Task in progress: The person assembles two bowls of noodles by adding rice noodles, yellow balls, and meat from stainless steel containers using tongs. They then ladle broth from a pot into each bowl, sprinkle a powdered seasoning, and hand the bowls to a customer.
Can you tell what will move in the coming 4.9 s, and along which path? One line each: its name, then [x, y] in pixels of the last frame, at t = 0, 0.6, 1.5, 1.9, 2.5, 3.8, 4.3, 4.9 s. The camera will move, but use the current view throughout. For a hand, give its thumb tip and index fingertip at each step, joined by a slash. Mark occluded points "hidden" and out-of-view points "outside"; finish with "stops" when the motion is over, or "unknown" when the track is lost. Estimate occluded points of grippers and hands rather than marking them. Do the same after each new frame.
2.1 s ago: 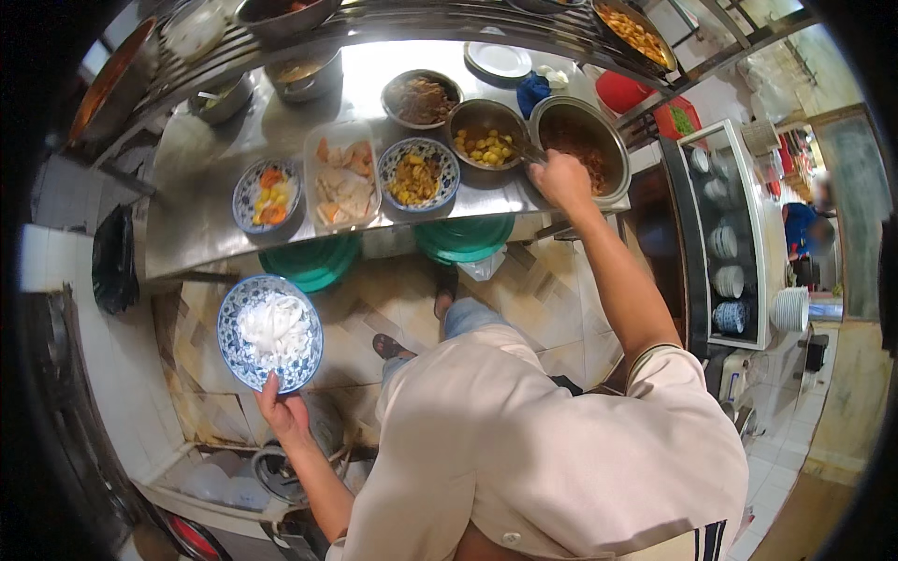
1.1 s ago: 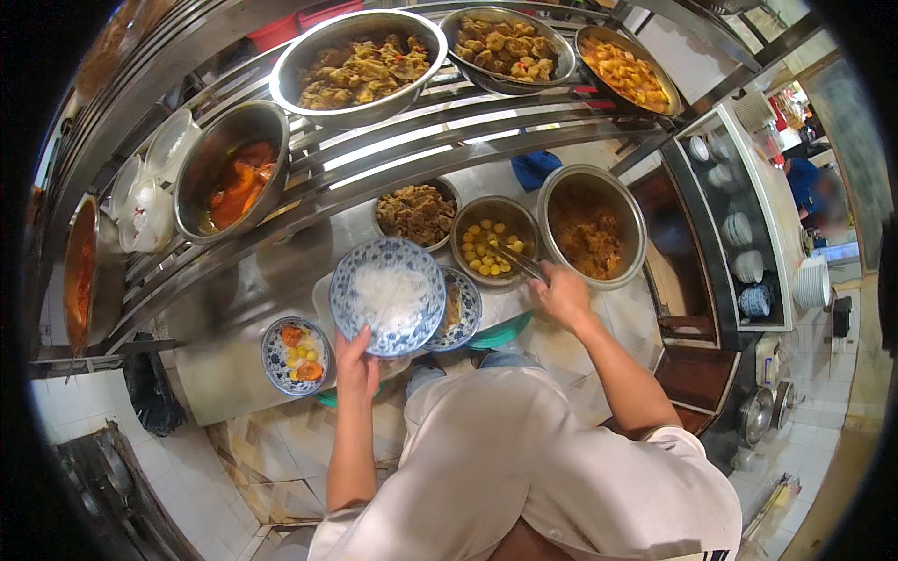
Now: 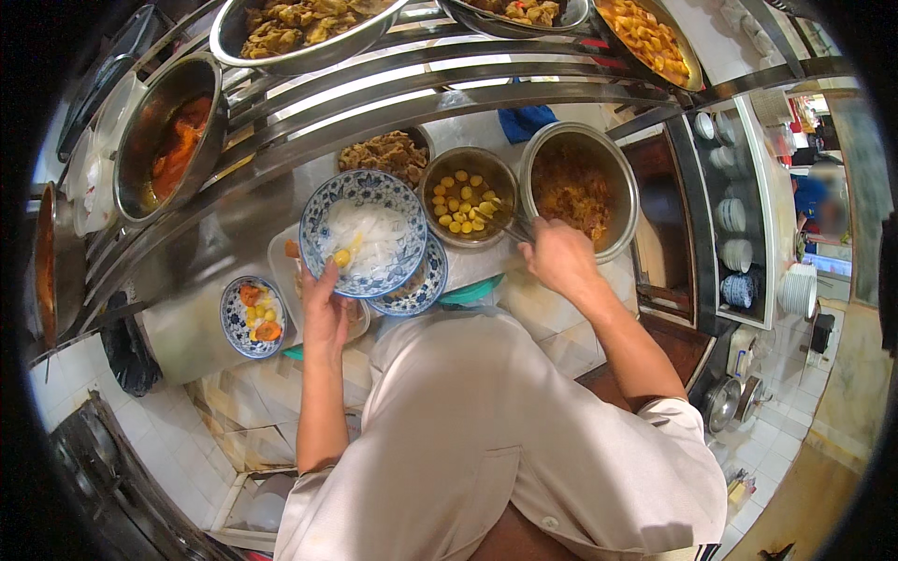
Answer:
blue patterned bowl of white noodles: [363, 234] [381, 223] [372, 219] [374, 225] [384, 224] [381, 230] [387, 227] [391, 229]
metal tongs: [507, 222] [503, 229] [487, 212] [482, 209] [499, 215] [461, 236] [480, 235] [478, 237]
yellow ball: [342, 257] [357, 241] [351, 241] [353, 245] [362, 243] [353, 249] [360, 244] [363, 246]
yellow ball: hidden hidden [402, 243] [404, 246] [411, 246] [385, 268] [391, 266] [394, 268]
yellow ball: hidden hidden hidden hidden [414, 218] [405, 258] [410, 255] [413, 257]
yellow ball: hidden hidden hidden hidden hidden [404, 234] [419, 225] [421, 227]
left hand: [332, 264]/[312, 235] [347, 246]/[339, 224] [341, 248]/[336, 228] [342, 251]/[339, 229] [354, 249]/[349, 229] [354, 257]/[340, 227] [359, 252]/[347, 226] [361, 255]/[350, 227]
right hand: [527, 248]/[541, 230] [522, 253]/[532, 234] [503, 241]/[518, 222] [498, 239]/[509, 219] [517, 246]/[532, 225] [528, 254]/[510, 227] [535, 259]/[520, 225] [533, 260]/[519, 229]

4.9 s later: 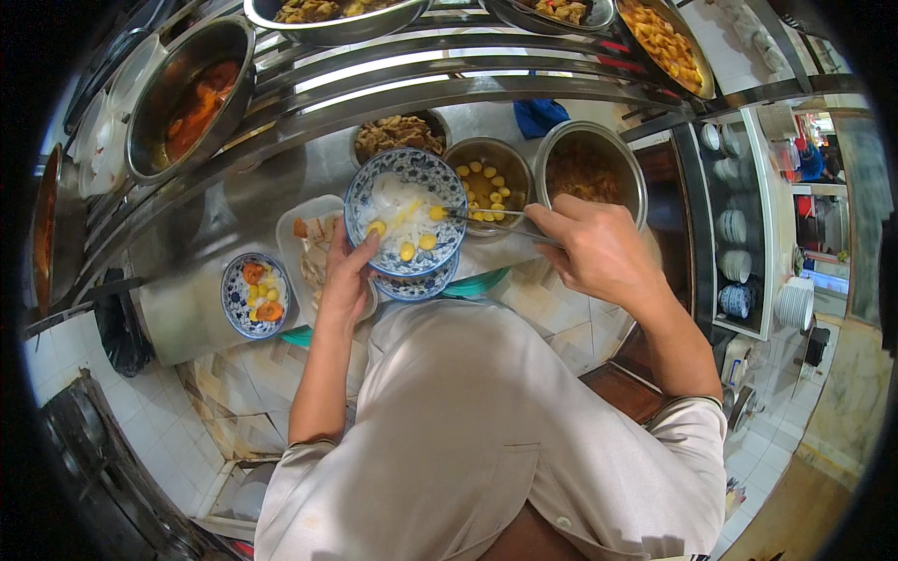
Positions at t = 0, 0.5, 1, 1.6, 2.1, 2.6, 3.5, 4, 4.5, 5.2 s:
blue patterned bowl of white noodles: [406, 212] [403, 214] [405, 216] [408, 215] [410, 216] [417, 217] [407, 214] [406, 215] [406, 214] [378, 215]
metal tongs: [498, 222] [505, 214] [504, 226] [503, 223] [509, 227] [469, 223] [470, 248] [465, 254] [466, 248] [555, 222]
yellow ball: [376, 227] [374, 230] [377, 230] [379, 231] [380, 232] [388, 233] [377, 231] [376, 231] [376, 229] [351, 232]
yellow ball: [407, 251] [405, 253] [406, 253] [410, 255] [412, 255] [418, 256] [410, 256] [409, 254] [410, 255] [386, 253]
yellow ball: [427, 241] [426, 243] [427, 245] [431, 245] [432, 245] [440, 248] [434, 246] [430, 245] [432, 245] [408, 241]
yellow ball: [436, 212] [437, 213] [437, 217] [439, 215] [455, 215] [426, 219] [390, 238] [390, 239] [388, 242] [364, 243]
left hand: [375, 235]/[364, 208] [371, 236]/[360, 212] [374, 236]/[363, 212] [378, 239]/[368, 214] [380, 238]/[367, 212] [381, 239]/[375, 213] [363, 235]/[365, 213] [361, 234]/[363, 212] [363, 234]/[362, 213] [341, 243]/[337, 219]
right hand: [550, 248]/[539, 216] [566, 243]/[561, 210] [549, 249]/[543, 218] [550, 251]/[544, 218] [561, 259]/[548, 221] [537, 258]/[512, 226] [527, 271]/[515, 237] [522, 274]/[509, 240] [517, 269]/[511, 236] [560, 249]/[574, 227]

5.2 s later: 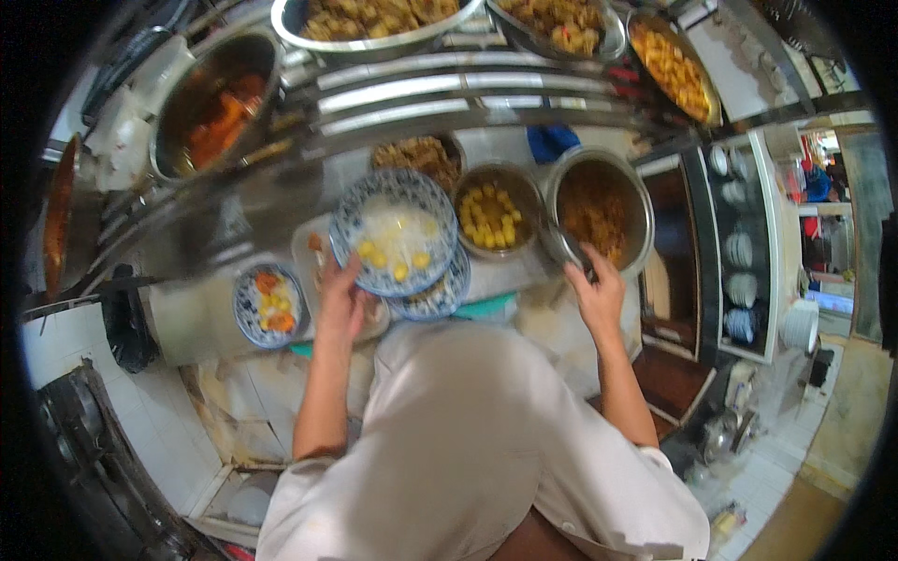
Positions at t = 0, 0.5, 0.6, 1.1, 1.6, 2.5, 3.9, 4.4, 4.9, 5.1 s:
blue patterned bowl of white noodles: [393, 233] [380, 200] [371, 178] [357, 151] [363, 156] [354, 220] [358, 219] [348, 221] stops
metal tongs: [564, 245] [506, 30] [477, 15] [484, 17] [531, 23] [483, 62] [486, 36] [448, 42] [462, 33] [464, 30]
large steel bowl of chicken pieces: [376, 18] [376, 18] [376, 18] [376, 18] [379, 10] [395, 42] stops
yellow ball: [366, 248] [335, 222] [326, 206] [316, 185] [323, 189] [317, 247] [323, 247] [312, 252] stops
yellow ball: [400, 271] [384, 265] [376, 243] [368, 211] [374, 216] [365, 276] [370, 276] [362, 277] stops
yellow ball: [421, 259] [421, 251] [413, 228] [401, 194] [406, 200] [395, 258] [400, 258] [391, 258] stops
yellow ball: [379, 259] [348, 248] [340, 235] [335, 209] [341, 212] [335, 272] stops
left hand: [356, 259]/[353, 235] [300, 242]/[328, 199] [294, 217]/[318, 181] [288, 185]/[315, 159] [291, 189]/[318, 162] [295, 261]/[305, 223] [298, 263]/[307, 225] [290, 267]/[299, 227] [291, 259]/[303, 221] [292, 258]/[306, 220]
right hand: [568, 273]/[582, 251] [573, 92]/[589, 49] [529, 57]/[543, 17] [551, 71]/[554, 28] [561, 65]/[570, 23] [556, 70]/[536, 32] [567, 80]/[567, 31] [516, 53]/[515, 24] [535, 44]/[528, 29] [556, 40]/[542, 29]

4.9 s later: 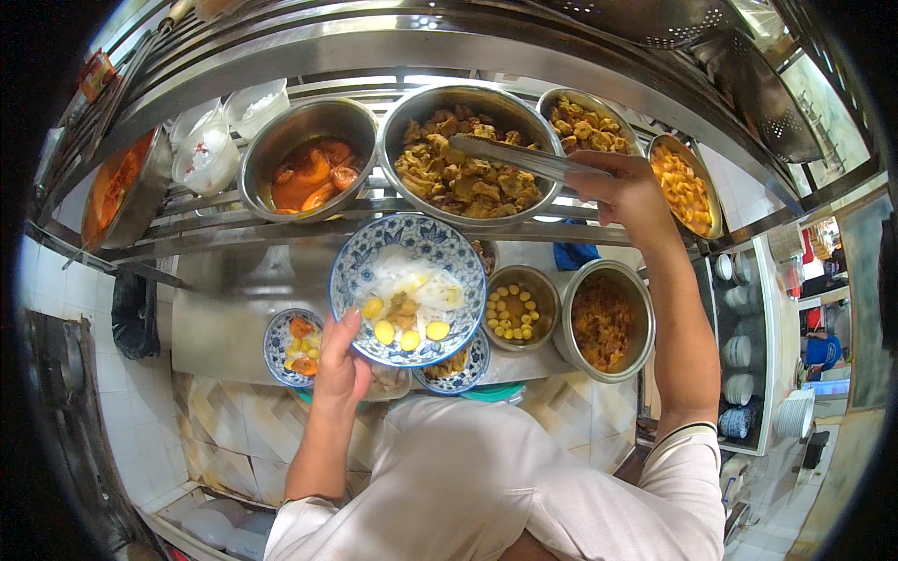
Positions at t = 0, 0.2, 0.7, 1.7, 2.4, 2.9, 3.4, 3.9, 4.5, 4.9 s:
metal tongs: [522, 158] [524, 156] [496, 155] [522, 194] [559, 196] [493, 130] [481, 141] [494, 132] [500, 142] [483, 141]
right hand: [576, 178]/[571, 161] [591, 176]/[582, 162] [530, 175]/[540, 150] [596, 227]/[588, 198] [624, 244]/[622, 211] [519, 155]/[532, 138] [520, 161]/[530, 136] [534, 151]/[536, 145] [533, 166]/[539, 145] [515, 165]/[528, 142]

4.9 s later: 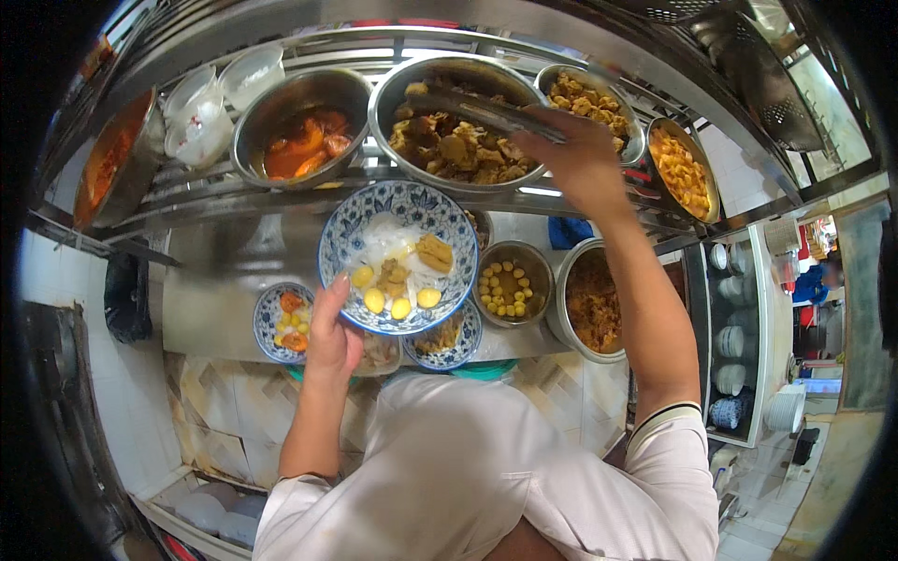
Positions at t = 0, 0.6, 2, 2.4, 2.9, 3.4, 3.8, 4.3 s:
blue patterned bowl of white noodles: [398, 258] [388, 261] [382, 279] [389, 279] [356, 291] outside outside outside
metal tongs: [484, 112] [473, 253] [476, 292] [478, 304] [554, 265] [509, 273] hidden hidden
yellow ball: [362, 276] [364, 278] [394, 237] [395, 243] [383, 249] [335, 430] [407, 560] hidden
yellow ball: [400, 307] [400, 313] [385, 327] [385, 330] [372, 336] [397, 470] [461, 546] hidden
yellow ball: [428, 297] [427, 305] [413, 318] [409, 304] [354, 262] [318, 449] outside hidden
yellow ball: [373, 300] [375, 304] [360, 316] [360, 320] [347, 327] [377, 477] [459, 555] hidden
piece of chicken: [393, 278] [397, 286] [382, 301] [381, 305] [365, 317] [378, 463] [448, 552] hidden
piece of chicken: [434, 252] [438, 267] [420, 278] [422, 282] [409, 292] [385, 433] [426, 544] hidden
piece of chicken: [417, 94] [376, 234] [347, 270] [348, 274] [335, 282] [335, 464] outside hidden
left hand: [341, 281]/[359, 255] [341, 283]/[358, 254] [330, 298]/[341, 270] [329, 304]/[339, 274] [317, 317]/[329, 291] [371, 485]/[336, 446] outside outside
right hand: [516, 137]/[530, 116] [537, 288]/[532, 239] [541, 314]/[532, 268] [544, 328]/[535, 283] [574, 318]/[589, 283] [517, 295]/[532, 273] [485, 358]/[451, 328] [459, 437]/[428, 423]

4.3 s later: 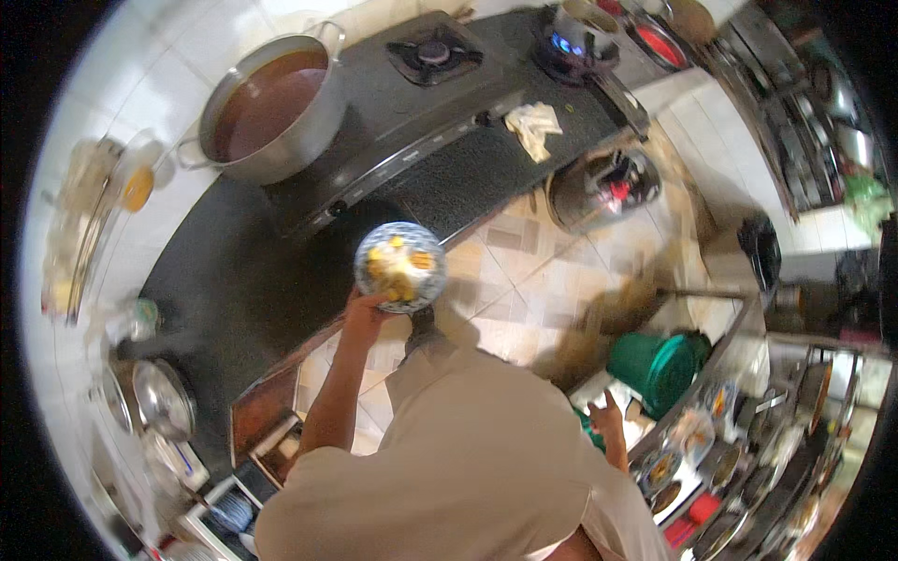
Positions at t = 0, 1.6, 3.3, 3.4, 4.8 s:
blue patterned bowl of white noodles: [400, 266] [271, 314] stops
blue patterned bowl with shrimp and yellow balls: [720, 404] [712, 393] [336, 273] [336, 272] [332, 281]
cream cleaning cloth: [533, 129] [533, 129] [533, 129] [533, 129] [431, 113]
left hand: [389, 295]/[388, 275] [427, 326]/[418, 316] [285, 371]/[291, 358] [286, 376]/[294, 364] [430, 319]/[397, 303]
right hand: [588, 406]/[604, 392] [694, 375]/[693, 375] [374, 280]/[371, 277] [373, 275]/[373, 275] [430, 163]/[421, 138]

